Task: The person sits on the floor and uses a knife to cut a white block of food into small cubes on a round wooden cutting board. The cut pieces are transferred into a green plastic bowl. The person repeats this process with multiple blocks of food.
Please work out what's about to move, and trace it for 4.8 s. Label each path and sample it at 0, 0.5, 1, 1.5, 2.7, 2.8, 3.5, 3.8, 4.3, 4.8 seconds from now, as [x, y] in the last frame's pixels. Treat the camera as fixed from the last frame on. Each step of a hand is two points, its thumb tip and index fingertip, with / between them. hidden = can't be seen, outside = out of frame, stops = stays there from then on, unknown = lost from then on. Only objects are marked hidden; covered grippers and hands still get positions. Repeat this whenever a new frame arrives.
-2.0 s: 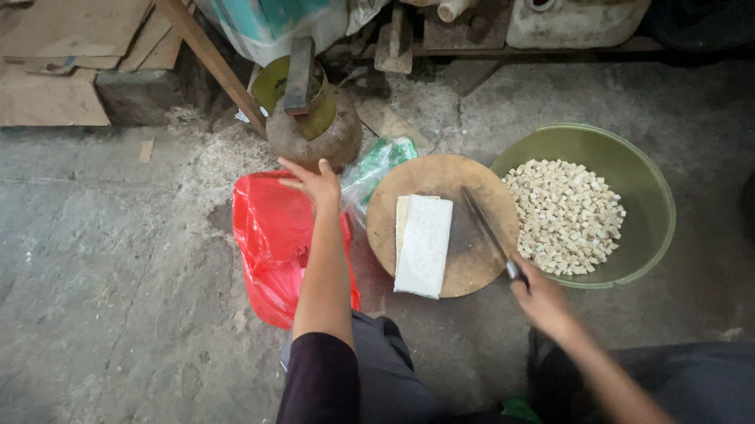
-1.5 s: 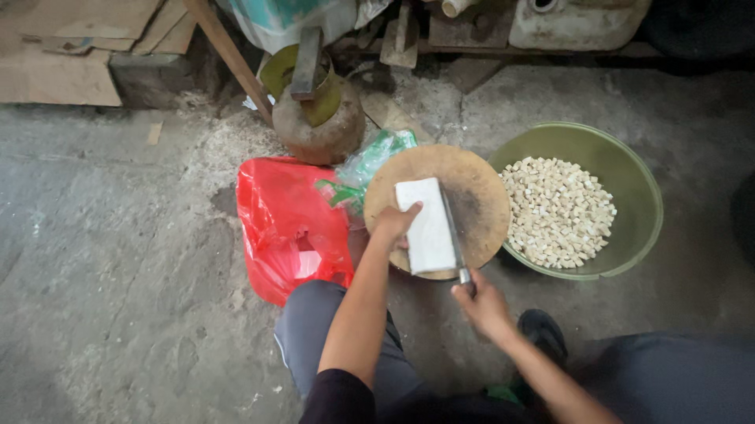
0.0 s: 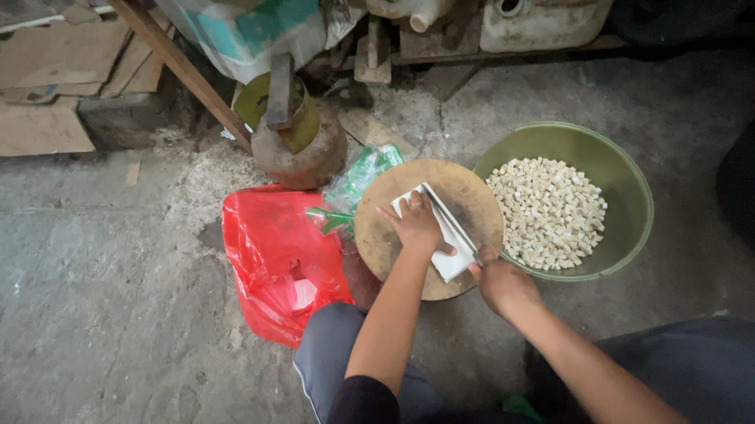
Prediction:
kitchen knife: [458, 231] [503, 298] [460, 233] [446, 227] [444, 231] [442, 231] [524, 296] [447, 243] [443, 238] [529, 303]
left hand: [450, 255]/[419, 187] [448, 256]/[428, 193] [449, 257]/[408, 189] [446, 263]/[412, 191] [451, 270]/[412, 197] [452, 269]/[412, 195] [448, 274]/[410, 202] [445, 275]/[408, 201] [448, 272]/[414, 196] [450, 275]/[409, 204]
right hand: [471, 263]/[484, 255] [534, 349]/[544, 343] [477, 276]/[488, 272] [458, 260]/[470, 254] [462, 268]/[474, 263] [460, 263]/[472, 257] [552, 352]/[567, 347] [465, 281]/[480, 274] [459, 268]/[470, 260] [559, 360]/[575, 355]

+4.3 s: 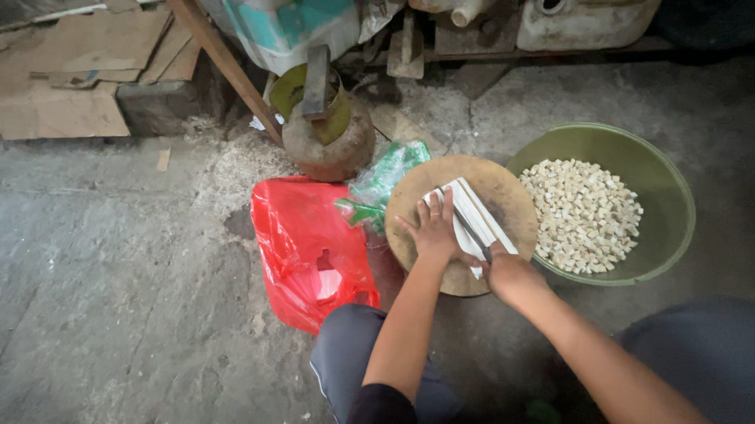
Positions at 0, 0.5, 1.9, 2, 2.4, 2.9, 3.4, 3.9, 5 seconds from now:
kitchen knife: [472, 234] [561, 303] [552, 347] [575, 343] [608, 314] [558, 254] [501, 214] [489, 212] [509, 206]
white block of tempeh: [470, 227] [468, 228] [471, 228] [473, 228] [469, 229] [458, 240] [442, 233] stops
left hand: [475, 269]/[443, 190] [478, 272]/[438, 199] [476, 268]/[432, 201] [482, 261]/[430, 200] [503, 213]/[438, 189] [474, 259]/[468, 189] [474, 253]/[452, 192] [480, 236]/[472, 205] [478, 245]/[475, 218]
right hand: [487, 265]/[498, 258] [591, 364]/[608, 360] [583, 395]/[595, 395] [607, 405]/[616, 407] [623, 402]/[630, 380] [571, 310]/[584, 276] [520, 252]/[521, 230] [509, 258]/[509, 231] [523, 247]/[523, 224]

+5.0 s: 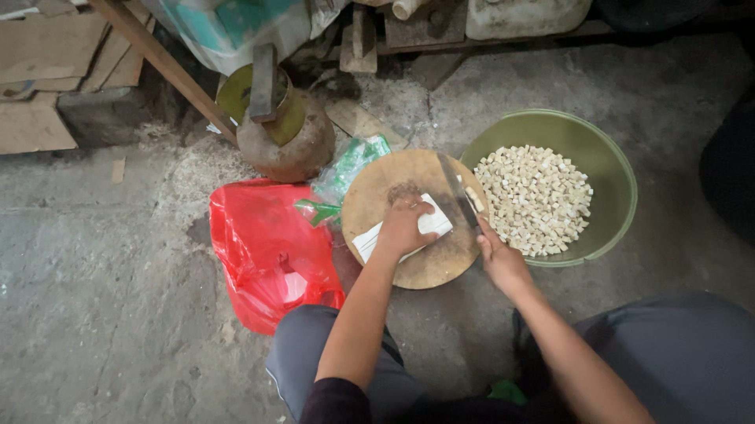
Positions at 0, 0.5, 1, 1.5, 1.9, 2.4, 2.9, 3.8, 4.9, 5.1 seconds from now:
kitchen knife: [461, 198] [437, 209] [442, 207] [433, 209] [439, 213] [429, 208] [438, 208] [425, 218] stops
left hand: [436, 237]/[432, 212] [434, 239]/[431, 212] [431, 238]/[428, 212] [430, 237]/[425, 210] [429, 241]/[423, 214] [427, 240]/[423, 213] [425, 242]/[417, 218] [423, 243]/[415, 220] [422, 249]/[413, 221] [419, 251]/[413, 222]
right hand: [476, 236]/[475, 214] [464, 262]/[460, 234] [466, 240]/[463, 220] [457, 262]/[454, 233] [464, 246]/[461, 226] [453, 261]/[450, 232] [461, 249]/[459, 228] [449, 254]/[447, 231] [453, 261]/[449, 237] [452, 264]/[451, 239]

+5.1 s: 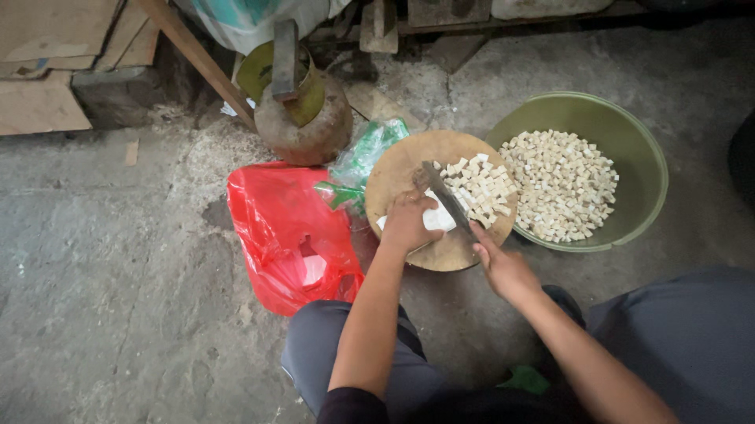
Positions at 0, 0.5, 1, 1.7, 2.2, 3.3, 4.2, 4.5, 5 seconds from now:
kitchen knife: [451, 204] [445, 210] [454, 209] [441, 211] [448, 208] [566, 184] [469, 213] [468, 218] [463, 202]
white block of tempeh: [419, 218] [419, 227] [418, 222] [416, 224] [418, 225] [437, 220] [439, 218] [443, 217] [447, 216]
left hand: [441, 235]/[435, 206] [443, 239]/[441, 211] [438, 239]/[433, 214] [438, 238]/[431, 208] [440, 213]/[426, 192] [510, 164]/[490, 106] [442, 244]/[425, 172] [451, 245]/[431, 174] [449, 234]/[445, 201]
right hand: [476, 249]/[475, 224] [467, 260]/[466, 231] [480, 250]/[478, 225] [462, 262]/[461, 235] [473, 249]/[471, 228] [570, 219]/[573, 206] [491, 255]/[488, 233] [491, 249]/[487, 227] [491, 252]/[487, 224]

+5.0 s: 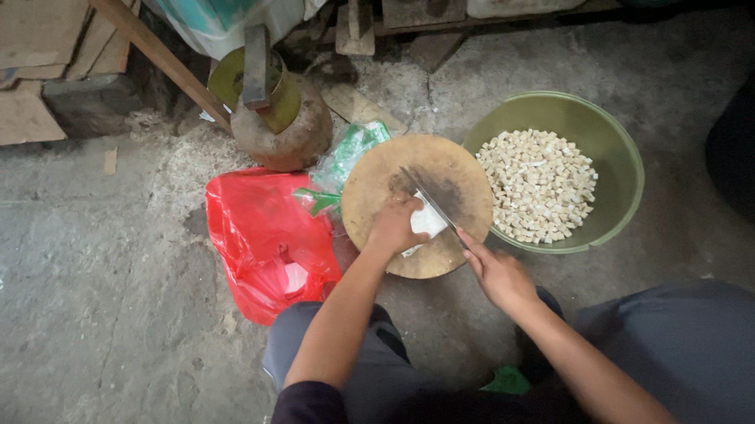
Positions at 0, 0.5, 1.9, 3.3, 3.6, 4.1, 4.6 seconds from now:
kitchen knife: [436, 207] [430, 203] [442, 202] [486, 196] [443, 204] [499, 188] [426, 216]
white block of tempeh: [422, 221] [419, 223] [417, 223] [394, 219] [404, 225] [415, 229] [413, 228]
left hand: [426, 238]/[420, 206] [426, 237]/[422, 204] [423, 243]/[420, 209] [436, 201]/[431, 197] [445, 276]/[444, 271] [425, 233]/[419, 215] [416, 239]/[411, 209]
right hand: [465, 256]/[461, 228] [462, 260]/[460, 227] [467, 241]/[465, 219] [500, 249]/[503, 223] [465, 251]/[466, 224] [500, 231]/[507, 208] [450, 263]/[448, 234]

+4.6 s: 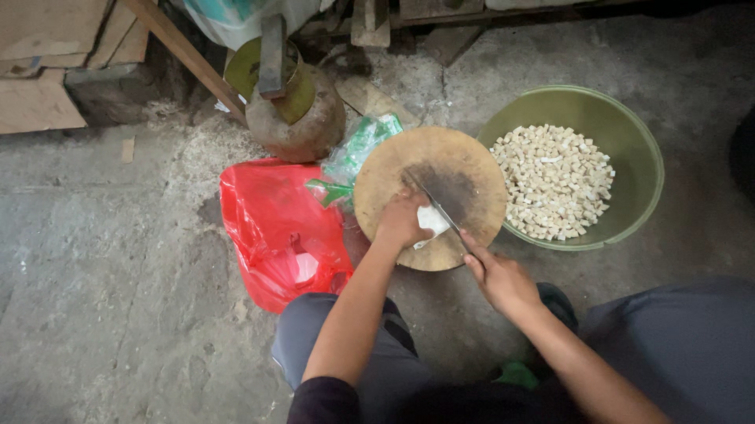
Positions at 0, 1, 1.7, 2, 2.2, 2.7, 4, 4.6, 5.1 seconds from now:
kitchen knife: [441, 211] [439, 212] [504, 189] [449, 205] [434, 216] [431, 209] [504, 190] [450, 214] [443, 209]
left hand: [430, 234]/[425, 204] [430, 233]/[426, 205] [430, 234]/[423, 209] [429, 237]/[423, 207] [428, 238]/[422, 209] [431, 237]/[423, 208] [430, 240]/[416, 198] [437, 238]/[414, 171] [438, 232]/[419, 193]
right hand: [465, 259]/[464, 230] [468, 264]/[465, 232] [507, 225]/[514, 199] [474, 255]/[476, 227] [460, 266]/[459, 236] [457, 254]/[455, 224] [510, 228]/[518, 201] [470, 256]/[473, 227] [470, 260]/[469, 230]

